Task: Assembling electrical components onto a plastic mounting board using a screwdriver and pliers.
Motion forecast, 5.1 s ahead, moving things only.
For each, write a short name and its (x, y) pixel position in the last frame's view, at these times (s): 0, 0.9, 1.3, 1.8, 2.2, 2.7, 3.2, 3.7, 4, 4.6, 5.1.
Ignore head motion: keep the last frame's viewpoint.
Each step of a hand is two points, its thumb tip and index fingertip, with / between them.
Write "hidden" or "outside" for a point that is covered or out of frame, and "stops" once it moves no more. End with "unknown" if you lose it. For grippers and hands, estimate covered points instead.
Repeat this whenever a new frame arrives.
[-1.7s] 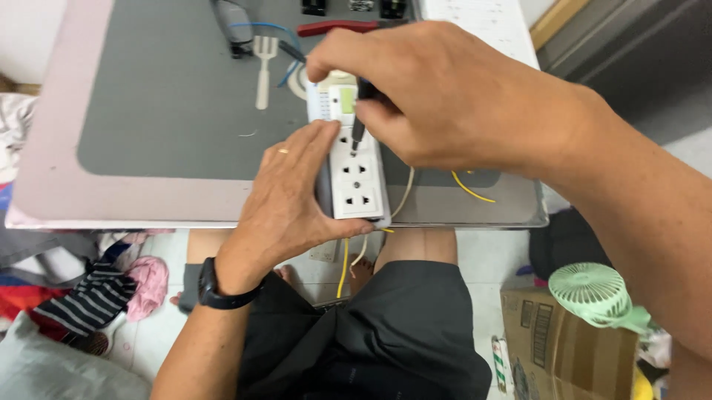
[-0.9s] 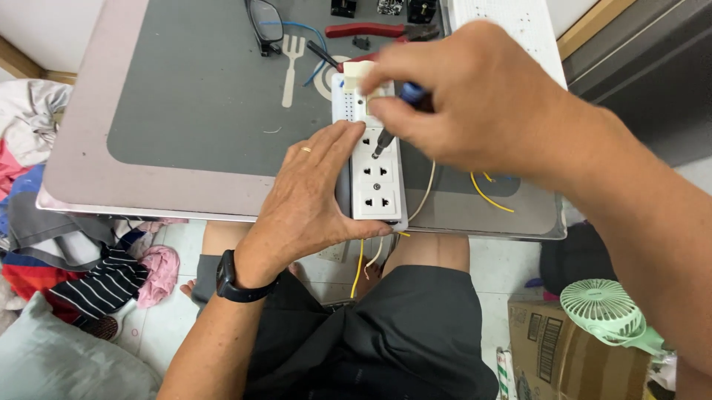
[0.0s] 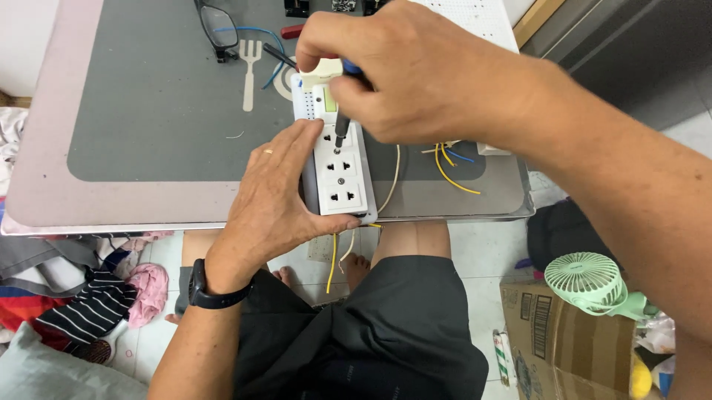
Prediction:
black precision screwdriver with blue cap: (345, 109) (346, 99) (499, 86) (445, 179) (470, 179) (418, 165) (400, 149) (381, 133) (376, 135) (381, 116) (358, 139)
white triple socket cover: (339, 168) (347, 174) (361, 163) (384, 170) (379, 167) (376, 170) (380, 194) (374, 190) (378, 189) (373, 173) (368, 174)
left hand: (357, 228)/(318, 120) (376, 222)/(336, 114) (353, 206)/(333, 97) (367, 213)/(364, 122) (354, 218)/(355, 112) (365, 224)/(361, 114) (369, 220)/(365, 122) (370, 222)/(362, 133) (368, 216)/(360, 154) (368, 219)/(362, 105) (368, 223)/(359, 129)
right hand: (350, 79)/(318, 73) (342, 105)/(299, 51) (488, 70)/(527, 42) (462, 175)/(469, 151) (489, 172)/(509, 148) (419, 145)/(428, 120) (371, 110)/(375, 130) (343, 137)/(365, 114) (338, 123)/(352, 115) (383, 84)/(355, 71) (356, 78)/(336, 77)

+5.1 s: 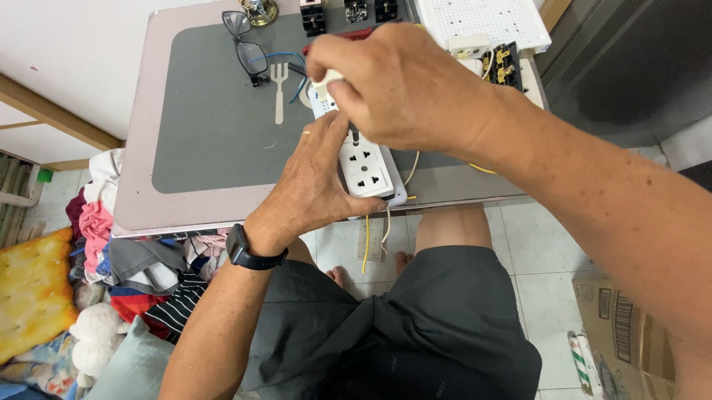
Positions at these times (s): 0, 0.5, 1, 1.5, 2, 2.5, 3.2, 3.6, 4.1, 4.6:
black precision screwdriver with blue cap: (355, 129) (352, 95) (353, 111) (354, 126) (397, 136) (428, 142) (484, 141) (441, 142) (408, 125) (390, 114)
white triple socket cover: (363, 158) (361, 159) (365, 164) (360, 152) (261, 121) (166, 119) stops
left hand: (383, 207)/(365, 122) (381, 203)/(361, 121) (383, 200)/(362, 118) (381, 193)/(357, 100) (281, 171)/(225, 60) (181, 153)/(173, 96) (320, 205)/(297, 127) (379, 220)/(340, 140) stops
right hand: (345, 76)/(328, 79) (322, 97)/(325, 69) (340, 88)/(301, 67) (318, 56)/(336, 64) unknown

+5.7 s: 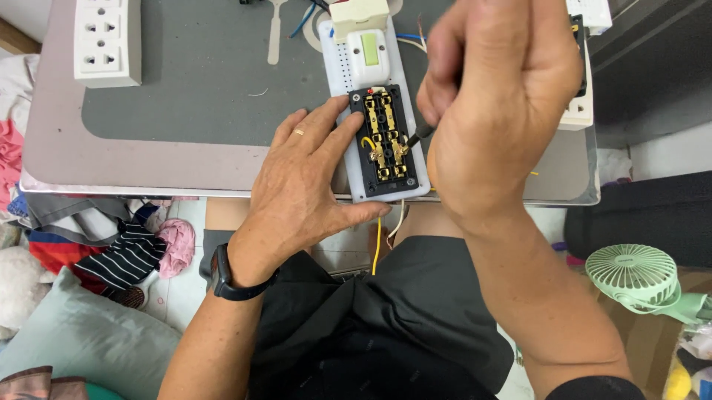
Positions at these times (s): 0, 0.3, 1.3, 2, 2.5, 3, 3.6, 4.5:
black precision screwdriver with blue cap: (423, 130) hidden hidden (461, 102) (443, 109) (405, 120) (426, 63) (411, 112)
right hand: outside/(462, 44) (414, 90)/(396, 144) (416, 19)/(388, 43) (452, 100)/(426, 44) (454, 81)/(430, 16) (406, 99)/(376, 58) (368, 74)/(347, 62) (402, 109)/(386, 63)

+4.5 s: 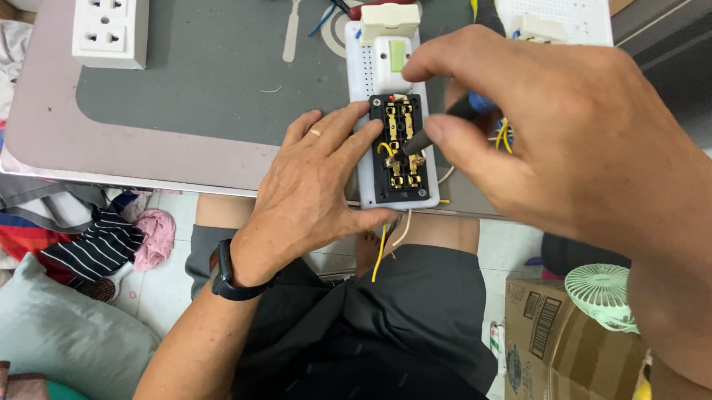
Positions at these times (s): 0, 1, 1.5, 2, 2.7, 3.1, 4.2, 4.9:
black precision screwdriver with blue cap: (439, 128) (441, 131) (509, 165) (500, 177) hidden hidden (472, 171) (476, 190)
right hand: (430, 124)/(419, 77) (439, 116)/(377, 55) (508, 137)/(517, 90) (491, 145)/(497, 114) (447, 187)/(408, 178) (479, 142)/(439, 118) (476, 145)/(466, 141) (484, 169)/(454, 144)

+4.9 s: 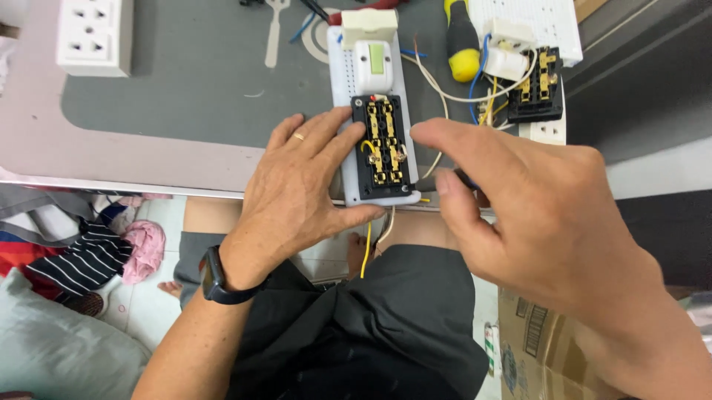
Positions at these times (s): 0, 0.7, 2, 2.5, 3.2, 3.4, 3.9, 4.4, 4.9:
black precision screwdriver with blue cap: (451, 180) (462, 175) (460, 172) (459, 177) (471, 191) (492, 194) (555, 184) (556, 125) (512, 85)
left hand: (384, 215)/(358, 125) (382, 214)/(356, 125) (383, 215)/(359, 124) (385, 219)/(368, 112) (424, 202)/(419, 196) (421, 189)/(404, 203) (429, 186)/(409, 184) (398, 186)/(394, 203) (402, 179)/(396, 196)
right hand: (458, 160)/(428, 137) (468, 159)/(430, 134) (436, 159)/(445, 138) (462, 172)/(434, 145) (476, 191)/(448, 153) (486, 167)/(466, 151) (560, 169)/(564, 131) (575, 99)/(580, 68) (531, 50)/(534, 26)

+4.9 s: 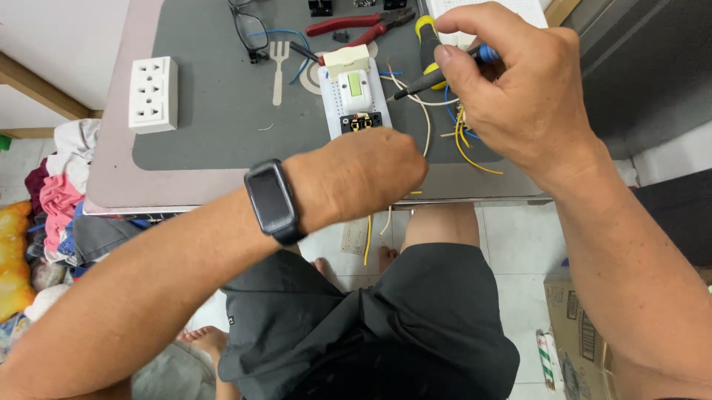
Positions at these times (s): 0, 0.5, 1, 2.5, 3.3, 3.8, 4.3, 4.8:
black precision screwdriver with blue cap: (439, 76) (428, 74) (362, 83) (327, 78) (321, 82) (317, 92) stops
left hand: (386, 172)/(382, 187) (371, 154)/(375, 150) (211, 123)/(225, 107) (374, 190)/(355, 153) (386, 187)/(365, 148) stops
right hand: (446, 47)/(442, 29) (437, 49)/(428, 31) (355, 64)/(341, 38) outside/(338, 19) (301, 4)/(324, 47) (298, 19)/(295, 57) (261, 41)/(273, 85) (288, 14)/(300, 59)

